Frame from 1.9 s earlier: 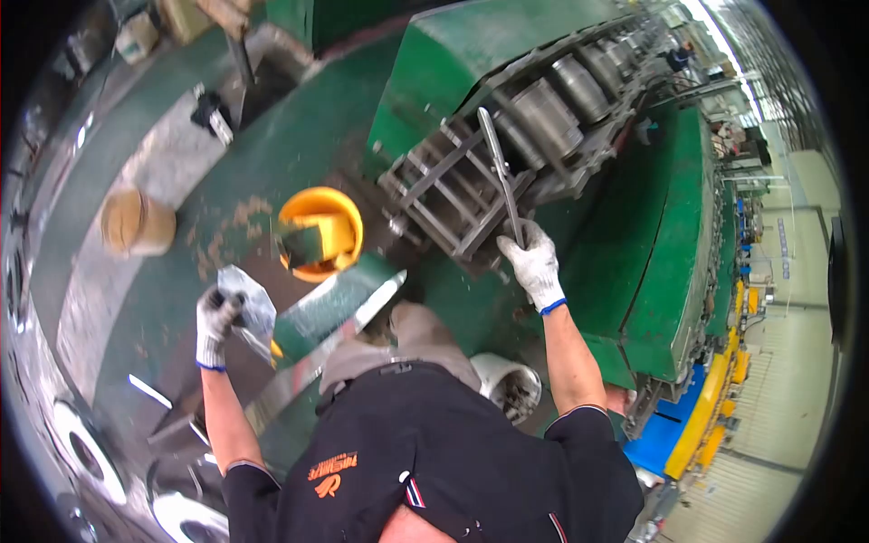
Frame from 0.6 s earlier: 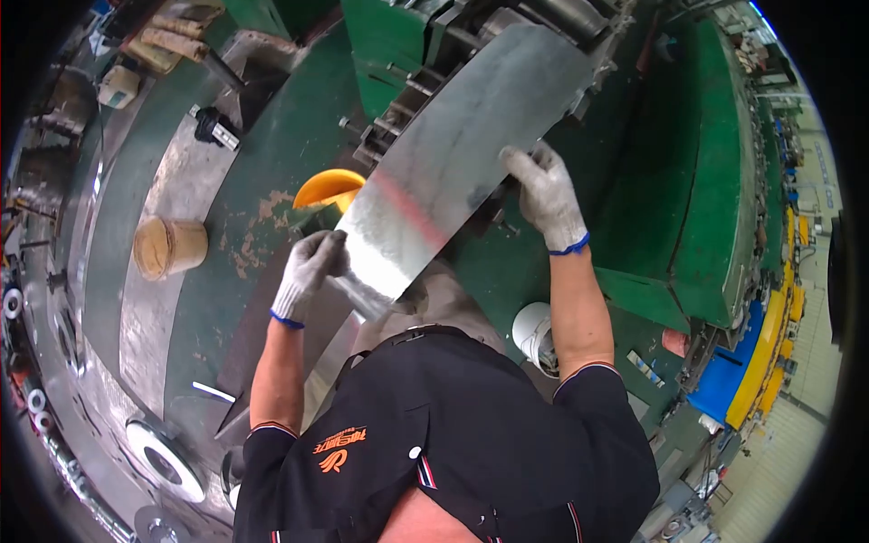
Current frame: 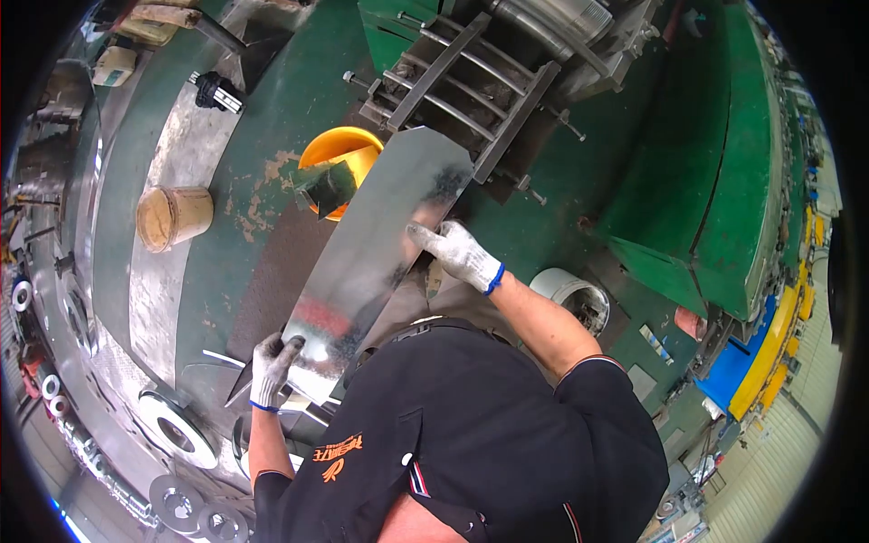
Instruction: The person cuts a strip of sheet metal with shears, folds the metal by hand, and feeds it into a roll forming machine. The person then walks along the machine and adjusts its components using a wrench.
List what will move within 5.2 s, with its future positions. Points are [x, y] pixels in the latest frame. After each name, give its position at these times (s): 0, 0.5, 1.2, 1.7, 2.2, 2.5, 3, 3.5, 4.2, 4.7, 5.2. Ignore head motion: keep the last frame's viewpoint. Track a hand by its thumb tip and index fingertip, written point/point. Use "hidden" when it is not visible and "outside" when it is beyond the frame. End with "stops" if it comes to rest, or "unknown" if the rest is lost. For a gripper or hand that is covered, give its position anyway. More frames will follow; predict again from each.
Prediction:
shiny sheet metal strip with clipped corners: [373, 244] [367, 251] [379, 239] [390, 224] [407, 204] [409, 203] [414, 192] [412, 192] [408, 187] [408, 181] [412, 177]
left hand: [298, 342]/[295, 348] [298, 333]/[291, 342] [308, 329]/[305, 334] [353, 232]/[347, 243] [368, 211]/[367, 216] [377, 199]/[377, 202] [389, 178]/[387, 184] [397, 161]/[392, 178] [363, 216]/[349, 234] [369, 212]/[358, 230] [371, 194]/[365, 210]
right hand: [410, 232]/[416, 242] [414, 218]/[413, 231] [428, 196]/[418, 208] [423, 213]/[423, 198] [423, 213]/[418, 206] [417, 238]/[411, 222] [429, 229]/[418, 211] [435, 228]/[416, 207] [443, 139]/[458, 98] [444, 135]/[460, 95] [447, 131]/[458, 96]

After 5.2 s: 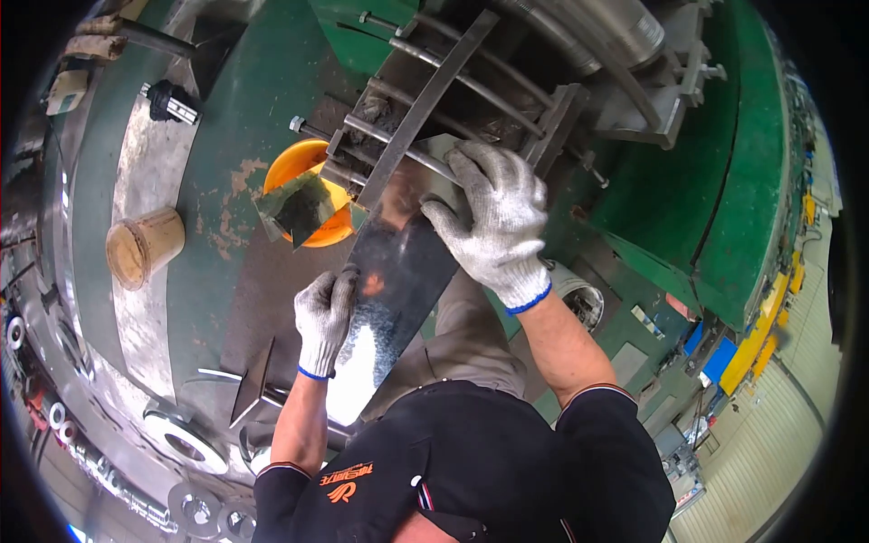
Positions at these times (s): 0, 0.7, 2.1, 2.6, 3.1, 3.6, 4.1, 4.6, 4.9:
open-ended steel wrench: hidden hidden hidden hidden [739, 294] [543, 313] [540, 309] [527, 296] [518, 266]
left hand: [350, 274]/[344, 290] [374, 268]/[351, 281] [383, 204]/[380, 217] [386, 219]/[375, 220] [399, 206]/[389, 220] [398, 207]/[381, 210] [403, 209]/[389, 213] stops
right hand: [440, 207]/[457, 160] [549, 265]/[544, 264] [747, 296]/[744, 302] [747, 302]/[747, 304] [750, 294]/[741, 282] [531, 320]/[531, 301] [530, 310]/[526, 287] [517, 289]/[516, 282] [512, 266]/[516, 252]

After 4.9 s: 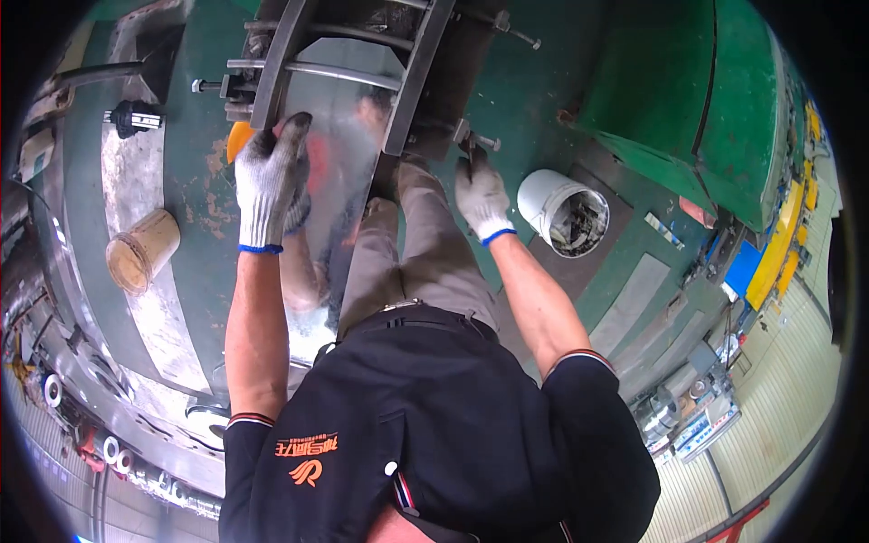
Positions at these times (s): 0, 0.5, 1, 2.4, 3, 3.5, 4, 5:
shiny sheet metal strip with clipped corners: [333, 183] [329, 189] [321, 188] [329, 162] [328, 147] [337, 131] [324, 126] [334, 127]
open-ended steel wrench: [472, 160] [511, 161] [518, 147] [345, 98] [341, 101] [538, 120] [502, 63] [537, 105]
left hand: [299, 120]/[301, 132] [300, 147]/[294, 166] [287, 189]/[285, 207] [297, 130]/[291, 150] [285, 193]/[286, 197] [284, 195]/[272, 218] [297, 160]/[282, 186] [300, 166]/[282, 191]
right hand: [463, 161]/[468, 146] [496, 136]/[489, 156] [489, 146]/[491, 138] [340, 113]/[342, 52] [342, 107]/[345, 47] [532, 82]/[521, 102] [493, 61]/[500, 74] [556, 46]/[534, 64]

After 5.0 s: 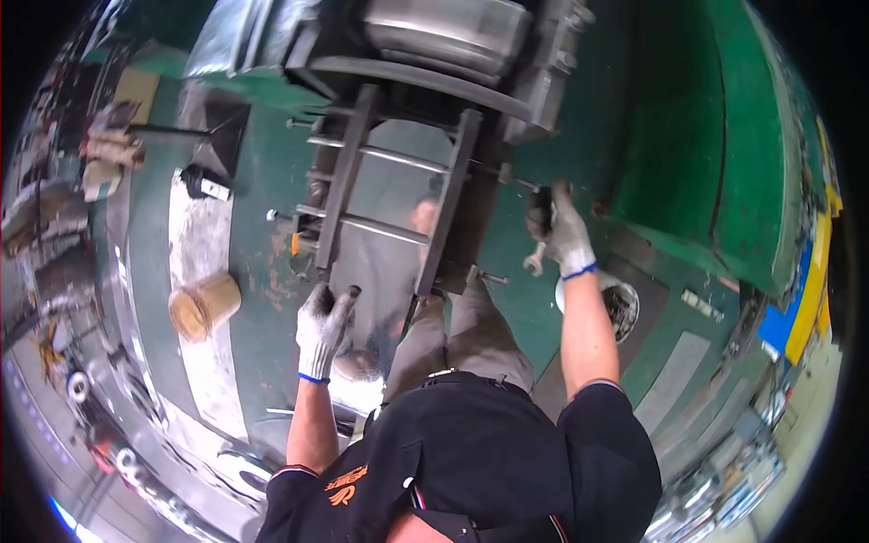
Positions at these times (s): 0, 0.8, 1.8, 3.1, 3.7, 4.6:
shiny sheet metal strip with clipped corners: [380, 258] [387, 258] [378, 276] [403, 206] [388, 198] hidden
open-ended steel wrench: [540, 238] [551, 219] [426, 161] [423, 314] [627, 265] [672, 73]
left hand: [354, 292]/[340, 308] [338, 334]/[339, 341] [339, 347]/[336, 354] [346, 291]/[347, 301] [207, 224]/[213, 212] outside
right hand: [556, 180]/[538, 199] [529, 191]/[528, 192] [436, 186]/[441, 179] [391, 324]/[411, 328] [628, 270]/[624, 262] [671, 73]/[670, 83]

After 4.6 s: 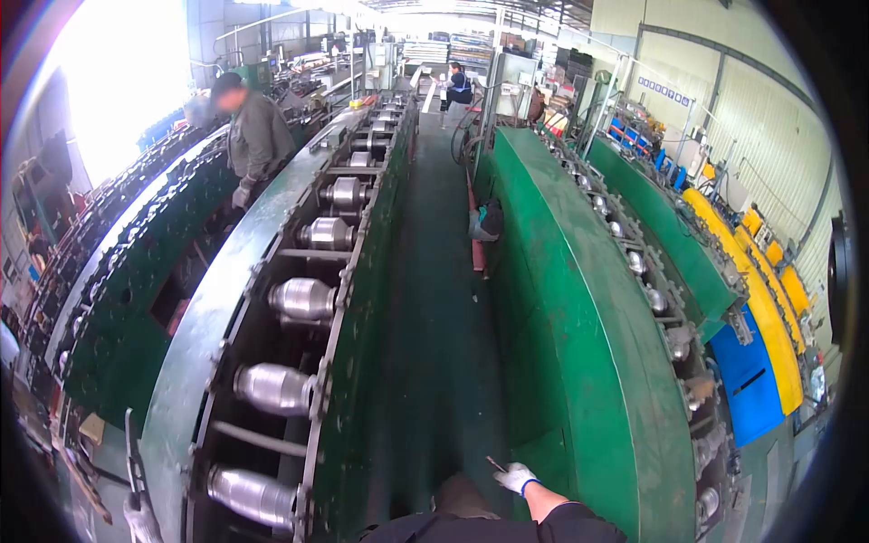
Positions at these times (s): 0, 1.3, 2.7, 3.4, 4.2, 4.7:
large metal shears: [137, 475] [355, 109] stops
open-ended steel wrench: [498, 467] hidden [456, 142] [447, 127] [438, 124] hidden
left hand: [136, 492]/[131, 490] [364, 116]/[360, 121] [361, 105]/[352, 104] [374, 99]/[368, 95] [372, 99]/[368, 97] [358, 102]/[353, 99]
right hand: [494, 475]/[501, 475] [496, 261]/[499, 265] [456, 141]/[458, 144] [446, 127]/[449, 129] [438, 122]/[440, 125] [443, 129]/[445, 132]

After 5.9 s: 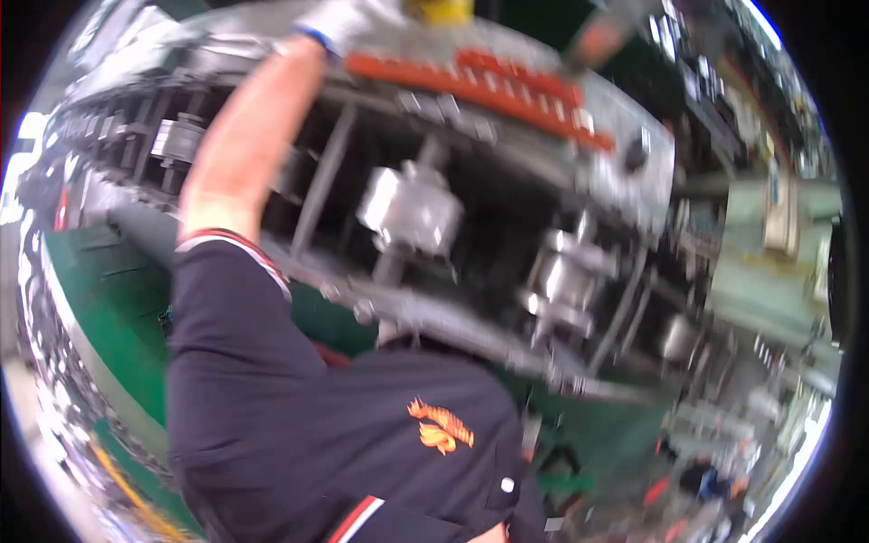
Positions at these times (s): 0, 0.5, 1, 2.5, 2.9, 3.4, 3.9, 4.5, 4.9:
open-ended steel wrench: hidden hidden hidden hidden hidden hidden hidden [587, 434] [662, 384]
roll of yellow tape: [437, 8] [415, 18] [395, 27] stops
left hand: [426, 13]/outside [308, 57]/[315, 20] [329, 237]/[335, 227] [325, 236]/[324, 221] [326, 238]/[325, 221] [326, 234]/[327, 226] [319, 238]/[326, 223] [327, 237]/[333, 223] [320, 235]/[325, 218]
right hand: [524, 401]/[527, 402] [533, 394]/[533, 393] [519, 391]/[520, 387] [555, 323]/[557, 318] [560, 326]/[562, 320] [538, 400]/[543, 393] [529, 415]/[528, 421] [583, 427]/[582, 426] [659, 379]/[659, 376]

